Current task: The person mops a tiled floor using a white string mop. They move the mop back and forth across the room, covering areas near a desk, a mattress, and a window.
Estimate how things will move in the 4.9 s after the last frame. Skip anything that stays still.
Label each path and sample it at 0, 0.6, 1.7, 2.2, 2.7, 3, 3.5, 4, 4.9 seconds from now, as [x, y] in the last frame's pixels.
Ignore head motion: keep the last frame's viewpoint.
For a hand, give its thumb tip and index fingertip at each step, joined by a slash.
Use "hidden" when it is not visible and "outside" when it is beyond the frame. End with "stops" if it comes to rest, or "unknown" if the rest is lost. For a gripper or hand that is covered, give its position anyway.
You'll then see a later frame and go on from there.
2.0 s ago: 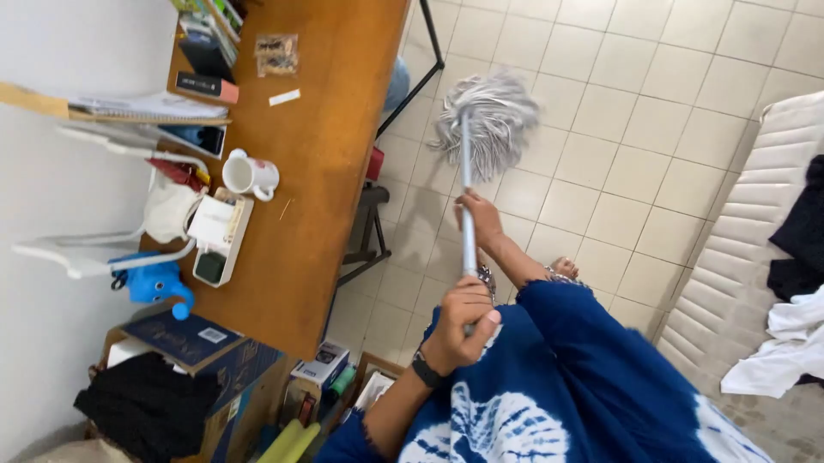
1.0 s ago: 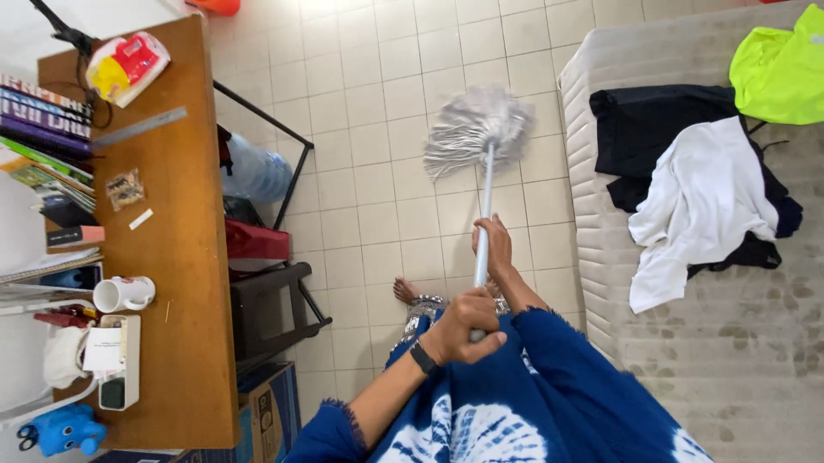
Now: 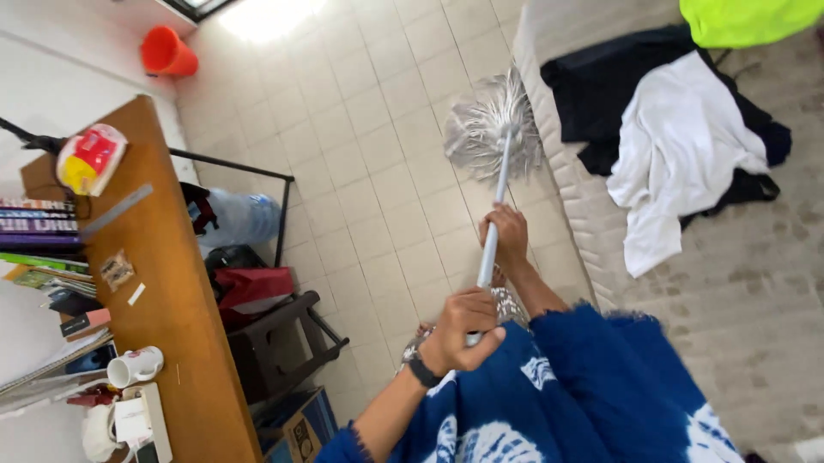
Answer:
white string mop with grey handle: [510, 135] [395, 282] [293, 263] [227, 264] [223, 324] [258, 267] [236, 352] [315, 358] [473, 313]
left hand: [509, 327]/[480, 344] outside [293, 411]/[311, 433] [328, 333]/[338, 328] [308, 358]/[333, 361] [302, 396]/[312, 417] outside outside outside
right hand: [480, 218]/[484, 221] [394, 320]/[400, 326] [352, 296]/[361, 302] [314, 292]/[319, 290] [319, 335]/[331, 330] [341, 299]/[350, 297] [316, 368]/[323, 367] [366, 383]/[371, 380] [474, 351]/[475, 355]

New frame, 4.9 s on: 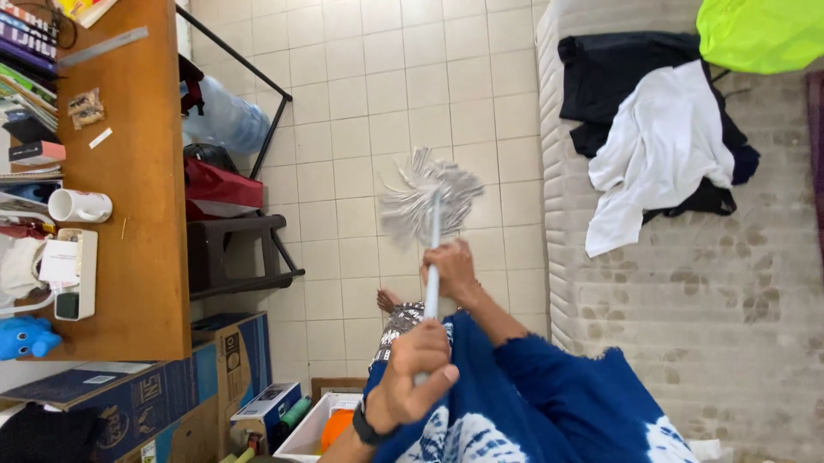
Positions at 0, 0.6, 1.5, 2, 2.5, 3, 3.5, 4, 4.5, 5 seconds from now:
white string mop with grey handle: [436, 199] [491, 239] [248, 317] [451, 338] [474, 313] [363, 318] [178, 418] [142, 432] [180, 349] [229, 369]
left hand: [458, 367]/[433, 382] [414, 392]/[389, 409] outside outside outside outside outside outside outside outside
right hand: [425, 265]/[426, 269] [448, 286]/[450, 291] [297, 362]/[300, 364] [423, 361]/[432, 370] [447, 343]/[457, 349] [390, 344]/[394, 353] [264, 419]/[272, 422] [239, 432]/[235, 438] [268, 367]/[273, 370] [289, 404]/[293, 406]

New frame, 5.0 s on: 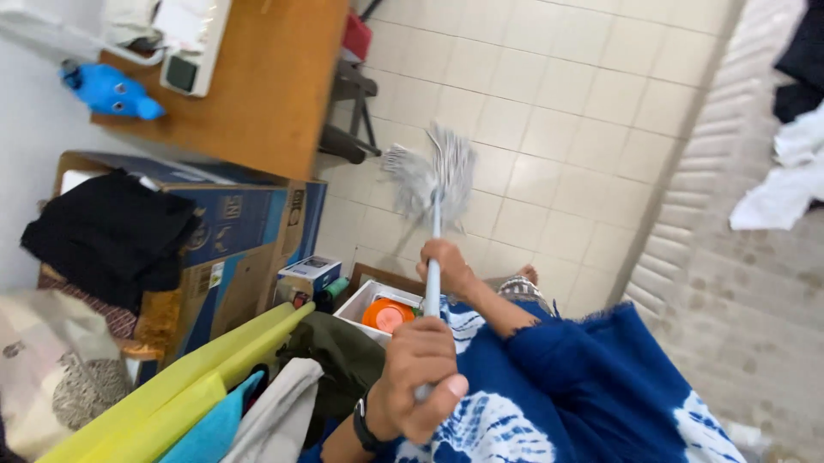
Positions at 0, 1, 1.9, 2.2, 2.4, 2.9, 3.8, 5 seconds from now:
white string mop with grey handle: [436, 193] [681, 269] outside outside outside [744, 365] [676, 458] [590, 291]
left hand: [465, 380]/[445, 392] outside outside outside/[811, 230] outside/[813, 193] [818, 352]/[778, 297] outside [707, 165]/[729, 119]
right hand: [423, 264]/[429, 268] [545, 286]/[572, 301] [639, 238]/[646, 250] [696, 154]/[688, 170] [683, 161]/[677, 173] [622, 290]/[609, 294] [616, 333]/[612, 328] [599, 212]/[614, 209]

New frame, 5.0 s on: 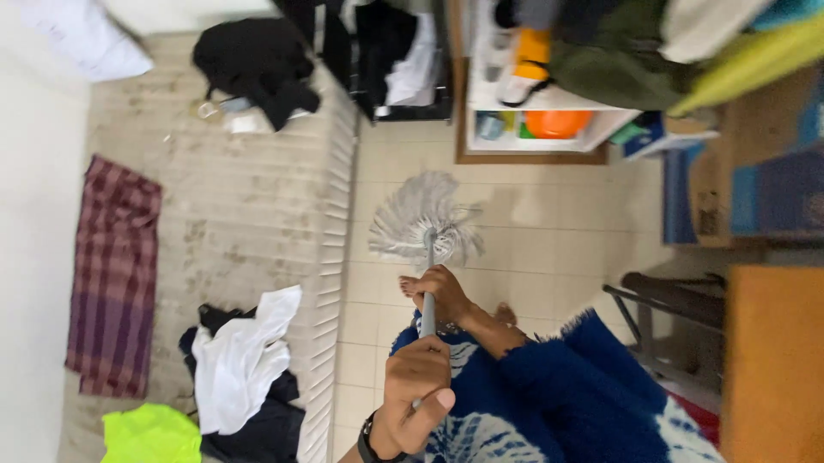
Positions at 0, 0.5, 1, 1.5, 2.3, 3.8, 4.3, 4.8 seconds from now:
white string mop with grey handle: [429, 235] [717, 242] [793, 247] [591, 343] [562, 393] [538, 256] [406, 248] [213, 238]
left hand: [453, 384]/[431, 410] [678, 389]/[645, 414] [736, 425]/[689, 449] outside outside [368, 307]/[404, 341] [220, 320]/[251, 347] [76, 384]/[107, 411]
right hand: [415, 290]/[405, 295] [603, 282]/[602, 292] [657, 290]/[647, 301] [487, 357]/[506, 380] [510, 393]/[514, 390] [515, 265]/[515, 259] [399, 266]/[400, 271] [257, 283]/[259, 286]

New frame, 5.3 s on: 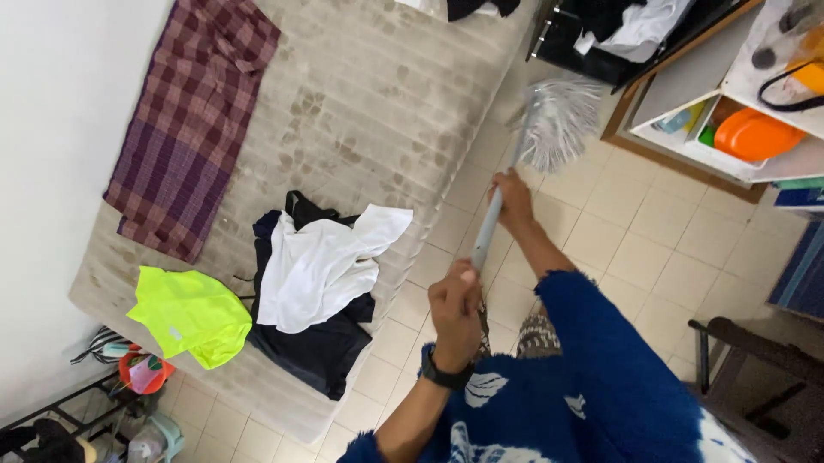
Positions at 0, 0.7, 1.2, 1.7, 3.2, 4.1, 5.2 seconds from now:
white string mop with grey handle: [533, 112] [619, 270] outside outside outside outside [653, 440]
left hand: [472, 270]/[465, 315] outside outside outside outside outside outside
right hand: [490, 189]/[493, 184] [560, 309]/[553, 308] [742, 362]/[739, 357] [708, 359]/[708, 362] outside [729, 401]/[735, 405] [557, 441]/[564, 443]

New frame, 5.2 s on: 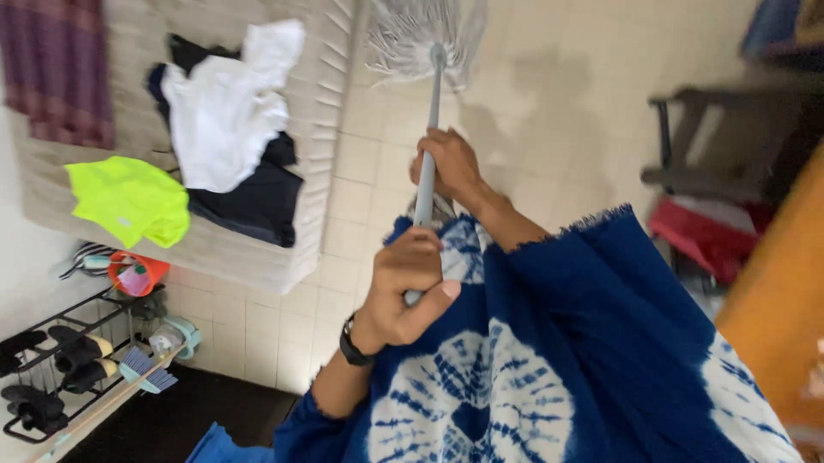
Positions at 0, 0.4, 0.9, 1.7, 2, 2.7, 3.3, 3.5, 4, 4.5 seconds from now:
white string mop with grey handle: [438, 59] [651, 171] [566, 231] [349, 276] [498, 318] [504, 387] [270, 369] [283, 393] [460, 443] [561, 441]
left hand: [463, 277]/[422, 314] [640, 370]/[578, 390] [471, 386]/[430, 408] outside outside outside outside outside outside outside
right hand: [414, 159]/[419, 158] [548, 210]/[552, 215] [488, 240]/[490, 250] [364, 301]/[369, 309] [460, 318]/[466, 321] [449, 350]/[449, 355] [298, 362]/[298, 366] [317, 383]/[320, 387] [436, 408]/[439, 416] [503, 401]/[500, 407]

